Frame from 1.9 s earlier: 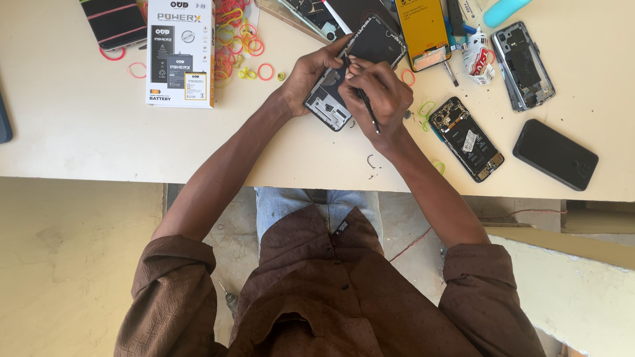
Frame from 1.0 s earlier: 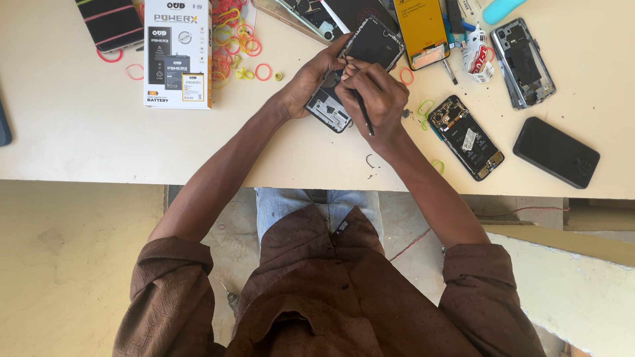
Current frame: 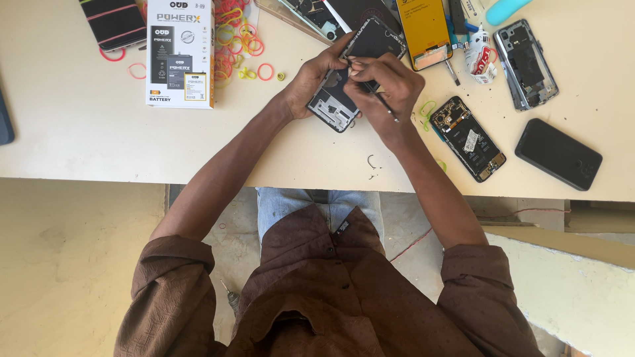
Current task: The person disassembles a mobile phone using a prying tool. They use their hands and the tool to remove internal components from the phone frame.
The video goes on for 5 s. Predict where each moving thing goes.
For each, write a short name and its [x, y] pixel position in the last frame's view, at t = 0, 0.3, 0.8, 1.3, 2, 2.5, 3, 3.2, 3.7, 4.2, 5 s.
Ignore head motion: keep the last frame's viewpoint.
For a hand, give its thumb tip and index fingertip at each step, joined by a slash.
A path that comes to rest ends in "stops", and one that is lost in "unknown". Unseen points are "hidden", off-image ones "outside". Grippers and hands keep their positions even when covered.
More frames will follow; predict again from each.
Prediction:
thin black prying tool: [381, 100] [369, 108] [384, 103] [367, 110] [377, 105] [363, 107] [374, 103] [389, 107] [389, 93] [385, 89] [385, 89]
left hand: [341, 64]/[359, 35] [342, 61]/[355, 33] [342, 66]/[361, 38] [344, 66]/[357, 37] [345, 64]/[360, 39] [344, 59]/[354, 35] [338, 55]/[356, 37] [337, 40]/[363, 44] [326, 24]/[368, 46] [340, 45]/[364, 65] [342, 46]/[368, 58]
right hand: [352, 74]/[359, 74] [350, 74]/[354, 78] [354, 78]/[360, 77] [352, 76]/[356, 79] [352, 77]/[359, 75] [349, 74]/[353, 73] [355, 71]/[358, 71] [368, 59]/[368, 62] [362, 49]/[379, 44] [365, 59]/[365, 52] [368, 61]/[369, 52]

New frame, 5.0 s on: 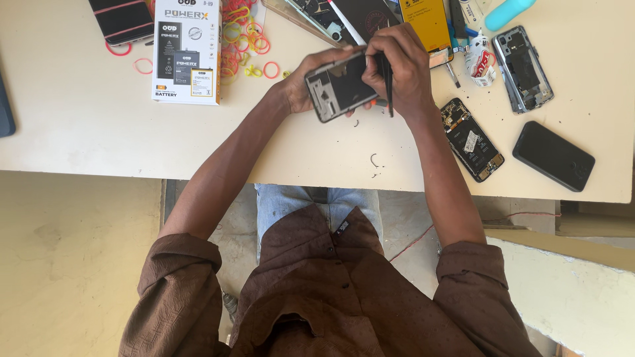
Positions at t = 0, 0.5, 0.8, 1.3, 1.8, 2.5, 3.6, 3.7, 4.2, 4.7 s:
thin black prying tool: [389, 88] [438, 62] [415, 82] [399, 90] [398, 91] [375, 104] [391, 99] [391, 98] [370, 106] [390, 98]
left hand: [347, 45]/[372, 57] [340, 40]/[373, 29] [346, 61]/[375, 33] [351, 58]/[373, 25] [353, 58]/[374, 26] [354, 53]/[368, 24] [351, 57]/[370, 25] stops
right hand: [372, 61]/[374, 52] [445, 34]/[426, 31] [374, 58]/[391, 54] [362, 64]/[370, 63] [362, 66]/[371, 65] [356, 68]/[361, 72] [359, 68]/[368, 70] [361, 68]/[368, 69] [357, 66]/[360, 74] [360, 72]/[367, 73]

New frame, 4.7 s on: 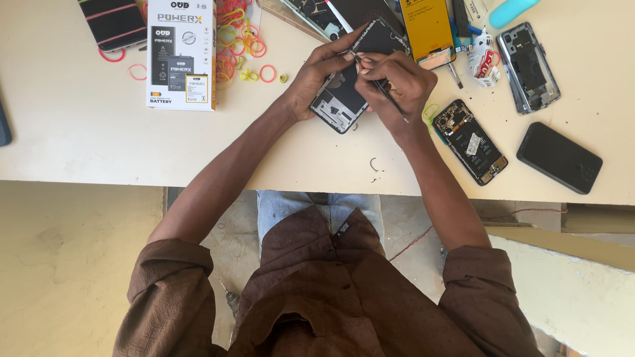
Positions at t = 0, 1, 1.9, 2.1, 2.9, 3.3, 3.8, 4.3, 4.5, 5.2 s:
black phone frame with silver end plate: [359, 75] [360, 71] [361, 71] [360, 70] [362, 83] [360, 86] [362, 92] [362, 90] [359, 90] [357, 85]
thin black prying tool: [391, 100] [380, 100] [362, 105] [377, 99] [395, 90] [396, 93] [382, 94] [384, 92] [384, 93] [389, 91]
left hand: [352, 60]/[370, 27] [351, 54]/[364, 26] [351, 56]/[364, 24] [350, 55]/[364, 24] [342, 75]/[372, 47] [342, 52]/[374, 55] [336, 34]/[363, 65] [335, 35]/[365, 66] [334, 35]/[365, 67] [339, 49]/[367, 56]
right hand: [361, 74]/[367, 75] [359, 68]/[363, 70] [353, 67]/[355, 64] [358, 59]/[361, 67] [380, 45]/[376, 31] [376, 66]/[371, 56] [371, 69]/[371, 60] [368, 70]/[373, 62] [369, 69]/[375, 62] [375, 61]/[380, 55]

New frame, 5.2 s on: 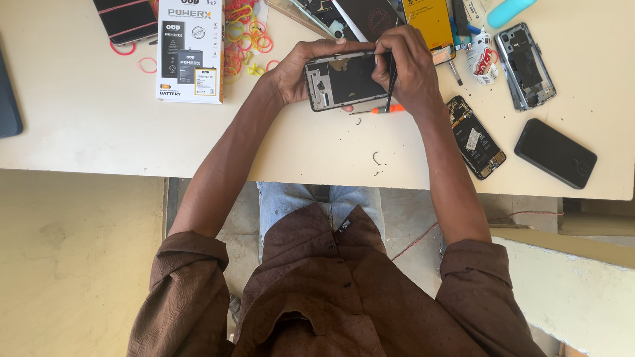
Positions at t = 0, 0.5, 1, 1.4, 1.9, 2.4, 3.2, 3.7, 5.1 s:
black phone frame with silver end plate: [359, 77] [359, 74] [354, 65] [355, 77] [361, 77] [362, 78] [351, 72] [349, 65] [353, 63]
thin black prying tool: [391, 84] [390, 88] [402, 86] [403, 83] [389, 86] [387, 77] [417, 70] [396, 80] [375, 92]
left hand: [342, 40]/[370, 48] [337, 55]/[367, 44] [333, 47]/[367, 30] [336, 49]/[367, 41] [342, 38]/[369, 44] [344, 40]/[370, 48] [351, 48]/[365, 36] [355, 49]/[369, 20] [351, 43]/[361, 19]
right hand: [377, 55]/[382, 48] [378, 49]/[383, 48] [392, 54]/[396, 49] [375, 47]/[380, 36] [377, 51]/[378, 45] [377, 57]/[381, 47] [386, 38]/[392, 40] [364, 61]/[372, 57] [357, 58]/[362, 58]

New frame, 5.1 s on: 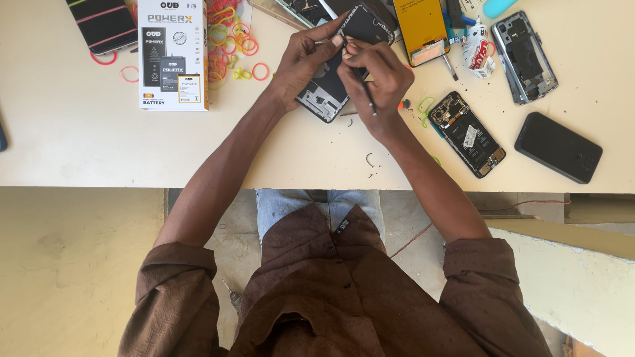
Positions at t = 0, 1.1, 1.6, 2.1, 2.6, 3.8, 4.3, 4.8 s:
black phone frame with silver end plate: [344, 62] [346, 62] [346, 63] [348, 61] [349, 59] [348, 89] [347, 88] [345, 83]
thin black prying tool: [367, 92] [362, 93] [379, 86] [366, 89] [364, 85] [376, 84] [371, 79] [385, 67]
left hand: [341, 42]/[350, 16] [343, 41]/[350, 15] [344, 41]/[351, 17] [345, 38]/[351, 14] [343, 38]/[348, 13] [352, 64]/[357, 58] [352, 65]/[358, 59] [345, 61]/[354, 51]
right hand: [347, 58]/[352, 59] [343, 57]/[348, 56] [352, 56]/[356, 56] [346, 56]/[352, 54] [347, 50]/[352, 50] [373, 52]/[369, 47] [368, 54]/[367, 52] [386, 46]/[381, 43]

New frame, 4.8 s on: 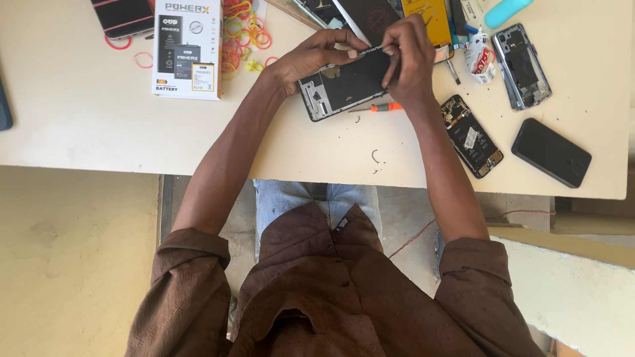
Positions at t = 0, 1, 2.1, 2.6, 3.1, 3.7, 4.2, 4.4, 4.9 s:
thin black prying tool: [392, 67] [429, 67] [399, 79] [404, 74] [385, 90] [406, 74] [389, 86] [395, 84] [400, 77]
left hand: [355, 59]/[363, 51] [350, 55]/[358, 37] [356, 48]/[358, 39] stops
right hand: [394, 48]/[390, 44] [397, 34]/[400, 41] [367, 59]/[375, 58] [369, 56]/[376, 54] [364, 56]/[368, 58] [368, 55]/[376, 56] [365, 55]/[371, 56] stops

